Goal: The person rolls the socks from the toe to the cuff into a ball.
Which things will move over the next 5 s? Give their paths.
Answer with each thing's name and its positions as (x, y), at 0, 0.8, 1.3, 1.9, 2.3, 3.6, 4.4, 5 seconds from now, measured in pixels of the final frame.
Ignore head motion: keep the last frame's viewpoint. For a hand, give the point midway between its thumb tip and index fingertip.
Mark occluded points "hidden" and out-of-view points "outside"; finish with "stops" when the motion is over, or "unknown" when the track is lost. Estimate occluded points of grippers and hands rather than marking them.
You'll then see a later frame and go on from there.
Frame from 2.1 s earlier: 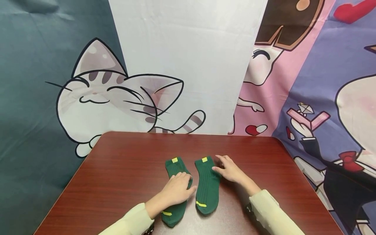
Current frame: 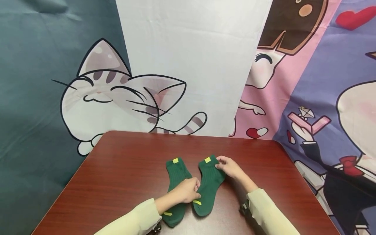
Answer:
green sock with yellow tag: (209, 185) (206, 181) (201, 182) (195, 182) (191, 180) (181, 184) (179, 188) (179, 188)
left hand: (199, 194) (194, 193) (189, 194) (183, 195) (178, 193) (169, 200) (169, 203) (170, 200)
right hand: (216, 166) (214, 161) (208, 162) (201, 161) (198, 159) (186, 163) stops

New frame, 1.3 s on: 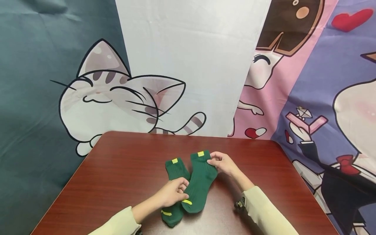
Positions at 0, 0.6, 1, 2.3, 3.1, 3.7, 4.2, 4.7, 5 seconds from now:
green sock with yellow tag: (200, 181) (194, 182) (191, 180) (180, 184) (179, 187) stops
left hand: (189, 193) (182, 194) (178, 193) (169, 200) (169, 203) (170, 199) (173, 204) (169, 214) (167, 218)
right hand: (207, 161) (201, 160) (198, 159) (186, 163) (183, 165) (185, 165) (186, 180) (181, 202) (178, 215)

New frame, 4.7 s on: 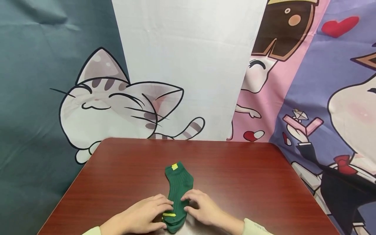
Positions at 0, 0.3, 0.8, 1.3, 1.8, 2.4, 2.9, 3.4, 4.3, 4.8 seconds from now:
left hand: (170, 219) (168, 223) (169, 228) (170, 229) (168, 225) (170, 222) (171, 224) (171, 227) (171, 224) (171, 218)
right hand: (182, 207) (179, 220) (178, 232) (177, 230) (178, 227) (182, 224) (181, 225) (179, 227) (178, 224) (179, 219)

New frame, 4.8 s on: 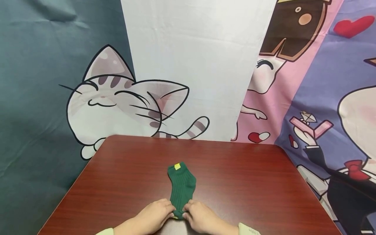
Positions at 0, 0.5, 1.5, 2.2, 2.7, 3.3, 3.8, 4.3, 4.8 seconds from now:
left hand: (174, 217) (174, 216) (173, 220) (174, 217) (175, 212) (175, 209) (175, 209) (173, 215) (173, 210)
right hand: (182, 218) (184, 216) (182, 220) (183, 217) (184, 213) (187, 209) (186, 210) (185, 212) (185, 209)

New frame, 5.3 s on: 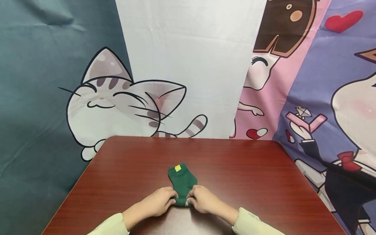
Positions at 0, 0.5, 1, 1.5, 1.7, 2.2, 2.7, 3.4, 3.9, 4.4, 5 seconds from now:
left hand: (176, 203) (177, 201) (175, 205) (175, 207) (175, 206) (177, 199) (176, 196) (178, 196) (177, 199) (178, 200) (179, 193)
right hand: (186, 202) (187, 202) (188, 203) (187, 210) (188, 208) (187, 201) (188, 197) (188, 196) (187, 200) (190, 201) (189, 194)

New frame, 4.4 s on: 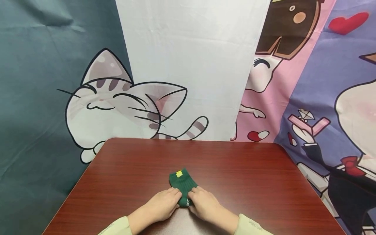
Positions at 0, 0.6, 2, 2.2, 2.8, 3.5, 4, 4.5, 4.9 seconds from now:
left hand: (178, 204) (180, 197) (180, 200) (179, 199) (179, 197) (180, 198) (180, 197) stops
right hand: (190, 206) (189, 198) (189, 202) (189, 200) (189, 196) (189, 193) (189, 198) (188, 195) (189, 192)

